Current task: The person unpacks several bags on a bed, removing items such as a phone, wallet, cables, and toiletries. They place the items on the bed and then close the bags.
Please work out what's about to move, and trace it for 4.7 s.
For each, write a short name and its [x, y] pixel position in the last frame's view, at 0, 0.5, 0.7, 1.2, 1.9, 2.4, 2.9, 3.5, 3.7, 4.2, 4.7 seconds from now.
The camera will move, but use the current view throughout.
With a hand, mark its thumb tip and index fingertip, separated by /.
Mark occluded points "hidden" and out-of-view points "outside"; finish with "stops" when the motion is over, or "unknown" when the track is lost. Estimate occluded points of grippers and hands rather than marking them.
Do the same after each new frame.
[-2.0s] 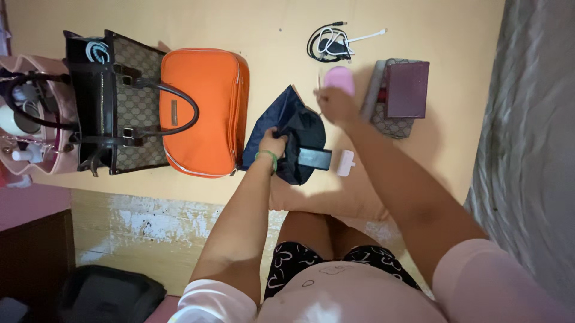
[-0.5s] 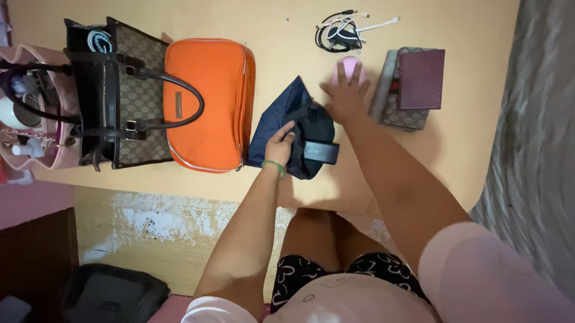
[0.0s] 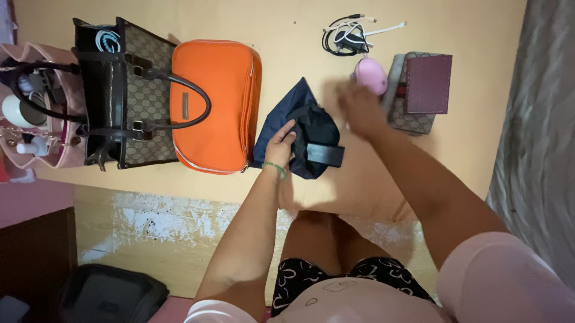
navy fabric pouch: [296, 129] [294, 129] [296, 130] [302, 134] [332, 150] [314, 146] [297, 159] [279, 155] [253, 195] [289, 158] [342, 217]
black phone-like slab: [324, 155] [324, 155] [318, 157] [383, 151] [403, 136] stops
left hand: [295, 133]/[296, 121] [296, 135]/[295, 119] [298, 137]/[299, 122] [293, 146]/[300, 128] [274, 161]/[267, 140] [236, 144]/[230, 119] [206, 151]/[215, 138] [240, 156]/[256, 151] [249, 187]/[255, 159] [196, 158]/[182, 146] [307, 182]/[304, 170]
right hand: [344, 108]/[341, 94] [336, 146]/[328, 128] [322, 174]/[317, 142] [386, 170]/[390, 144] [392, 130]/[394, 116] [402, 130]/[398, 108] [386, 126]/[380, 123] [347, 146]/[344, 105] [342, 167]/[343, 112] [354, 155]/[357, 138] [316, 193]/[319, 176]

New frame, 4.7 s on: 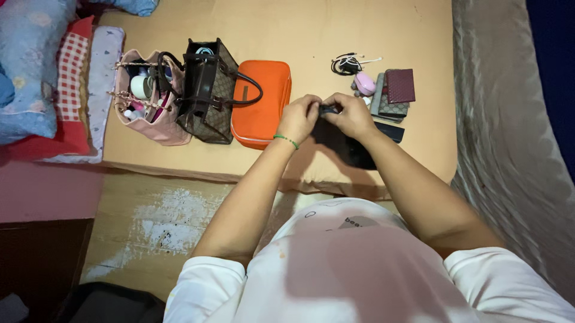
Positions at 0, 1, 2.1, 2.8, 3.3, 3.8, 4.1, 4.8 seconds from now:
navy fabric pouch: [341, 139] [327, 122] [308, 14] [288, 37] stops
orange zippered case: [261, 103] [261, 103] [261, 103] [244, 69] [243, 87] [248, 91] [271, 100] [281, 93]
left hand: [320, 103]/[318, 97] [292, 94]/[290, 99] outside [245, 90]/[238, 77] [238, 116]/[225, 108] [238, 111]/[235, 119] [271, 128]/[272, 131] [257, 121]/[265, 95]
right hand: [325, 115]/[326, 105] [332, 84]/[334, 81] outside [304, 93]/[303, 92] [268, 112]/[271, 117] [281, 143]/[280, 146] [323, 133]/[319, 131] [313, 150]/[318, 150]

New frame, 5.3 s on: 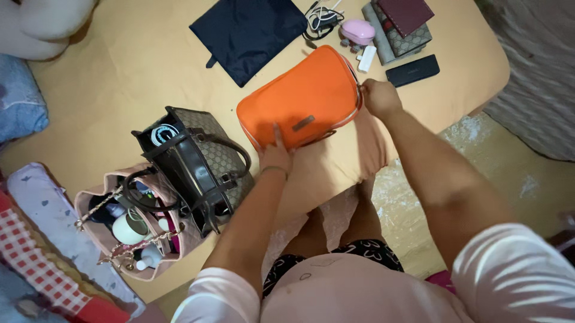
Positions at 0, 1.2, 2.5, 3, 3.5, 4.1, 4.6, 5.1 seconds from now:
orange zippered case: [300, 101] [309, 96] [314, 99] [294, 99] [288, 115] [281, 124] stops
coiled white cable: hidden hidden [245, 104] [245, 104] [245, 104] [269, 91] [310, 62] outside
left hand: [295, 149]/[273, 123] [289, 150]/[287, 149] [259, 112]/[250, 108] [228, 117]/[219, 100] [222, 158]/[208, 131] [271, 158]/[270, 140] [285, 116]/[282, 107] [298, 68]/[288, 58]
right hand: [366, 88]/[366, 89] [293, 167]/[291, 162] [322, 115]/[319, 111] [338, 123]/[331, 113] [315, 97]/[311, 90] [301, 116]/[298, 102] [323, 55]/[319, 49] outside

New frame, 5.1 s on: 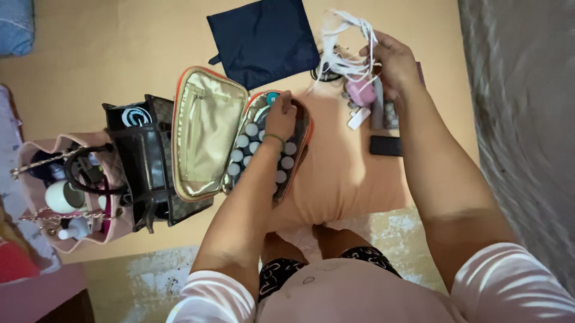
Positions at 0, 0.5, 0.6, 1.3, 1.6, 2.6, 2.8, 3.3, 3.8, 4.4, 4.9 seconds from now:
coiled white cable: [346, 47] [349, 38] [331, 47] stops
amber bottle with black cap: [297, 103] [297, 103] [297, 103] [312, 92] [312, 95] [288, 93] stops
blue jar with teal lid: [272, 99] [272, 99] [272, 99] [272, 99] [258, 97] [271, 105] [274, 106] [272, 108] [268, 100] [269, 83] [306, 102]
small clear spray vial: hidden hidden hidden [279, 106] [279, 106] hidden hidden [289, 109] [296, 113] [318, 106] [318, 96]
left hand: [292, 107]/[288, 93] [272, 120]/[270, 113] [268, 120]/[267, 112] [253, 117]/[256, 107] [251, 106]/[255, 94] [259, 121]/[271, 100] [263, 107]/[272, 88] [257, 106]/[270, 89] [263, 111]/[275, 95] [265, 77]/[261, 67] [278, 94]/[280, 92]
right hand: [373, 47]/[366, 36] [339, 65]/[336, 56] [322, 82]/[314, 75] [312, 92]/[322, 81] [312, 100]/[318, 85] [278, 121]/[280, 111] [280, 120]/[285, 117] [283, 133]/[289, 118] [291, 108]/[297, 108] [310, 108]/[315, 100] [293, 106]/[309, 91]

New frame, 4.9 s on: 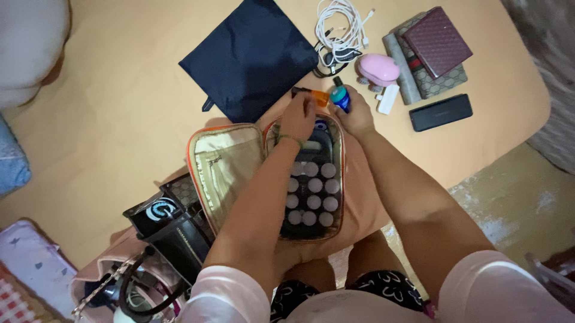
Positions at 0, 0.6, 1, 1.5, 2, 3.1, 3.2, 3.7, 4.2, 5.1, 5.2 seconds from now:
orange zippered case: [302, 176] [302, 176] [296, 183] [294, 188] [297, 185] [317, 195] stops
black phone-like slab: [440, 112] [440, 112] [440, 112] [440, 112] [440, 112] [440, 112] [440, 112] [440, 112] [482, 123] [466, 119] [465, 120]
blue jar with teal lid: [341, 98] [334, 103] [349, 107] stops
small round blue tin: [321, 126] hidden hidden hidden [331, 138] hidden hidden [377, 134] stops
dark massager with gray knobs: [310, 187] [306, 187] [308, 195] [303, 202] [305, 203] [368, 120] [389, 119] [551, 90] [514, 39] [509, 30] [509, 30]
left hand: [312, 104]/[310, 101] [291, 150]/[279, 126] [292, 155]/[279, 132] [290, 160]/[273, 149] [289, 160]/[275, 156] [307, 103]/[313, 101] [329, 103]/[333, 100] [503, 84]/[485, 75] [478, 115]/[466, 107] [440, 127]/[437, 121] [426, 125]/[424, 118]
right hand: [332, 108]/[343, 84] [325, 130]/[315, 125] [320, 138]/[304, 128] [327, 155]/[314, 138] [332, 147]/[336, 121] [425, 125]/[413, 132] [443, 122]/[432, 131] outside/[555, 119] [563, 58]/[537, 56] [468, 106]/[468, 96] [452, 114]/[458, 102]

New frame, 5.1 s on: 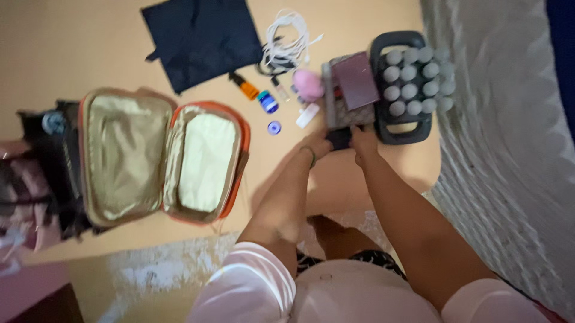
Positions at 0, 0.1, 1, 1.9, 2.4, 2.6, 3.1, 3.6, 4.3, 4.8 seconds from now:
orange zippered case: [201, 162] [201, 162] [192, 165] [211, 149] [204, 165] [198, 176] [162, 163] [143, 114] [169, 116] [125, 120]
black phone-like slab: [343, 138] [340, 138] [322, 129] [322, 129] [322, 129] [322, 129] [322, 129] [322, 129] hidden hidden
left hand: [326, 139]/[329, 134] [315, 133]/[319, 127] [154, 165]/[151, 159] [186, 139]/[181, 137] [201, 163]/[193, 142] [192, 168]/[189, 150] [148, 162]/[143, 143] [113, 110]/[72, 80] [125, 118]/[79, 93] [62, 115]/[39, 122]
right hand: [353, 129]/[361, 122] [339, 131]/[350, 124] [219, 172]/[228, 175] [230, 159]/[222, 136] [204, 135]/[201, 112] [184, 132]/[181, 116] [168, 86]/[183, 82] [109, 50]/[123, 56] [144, 18]/[152, 7] [87, 34]/[97, 21]

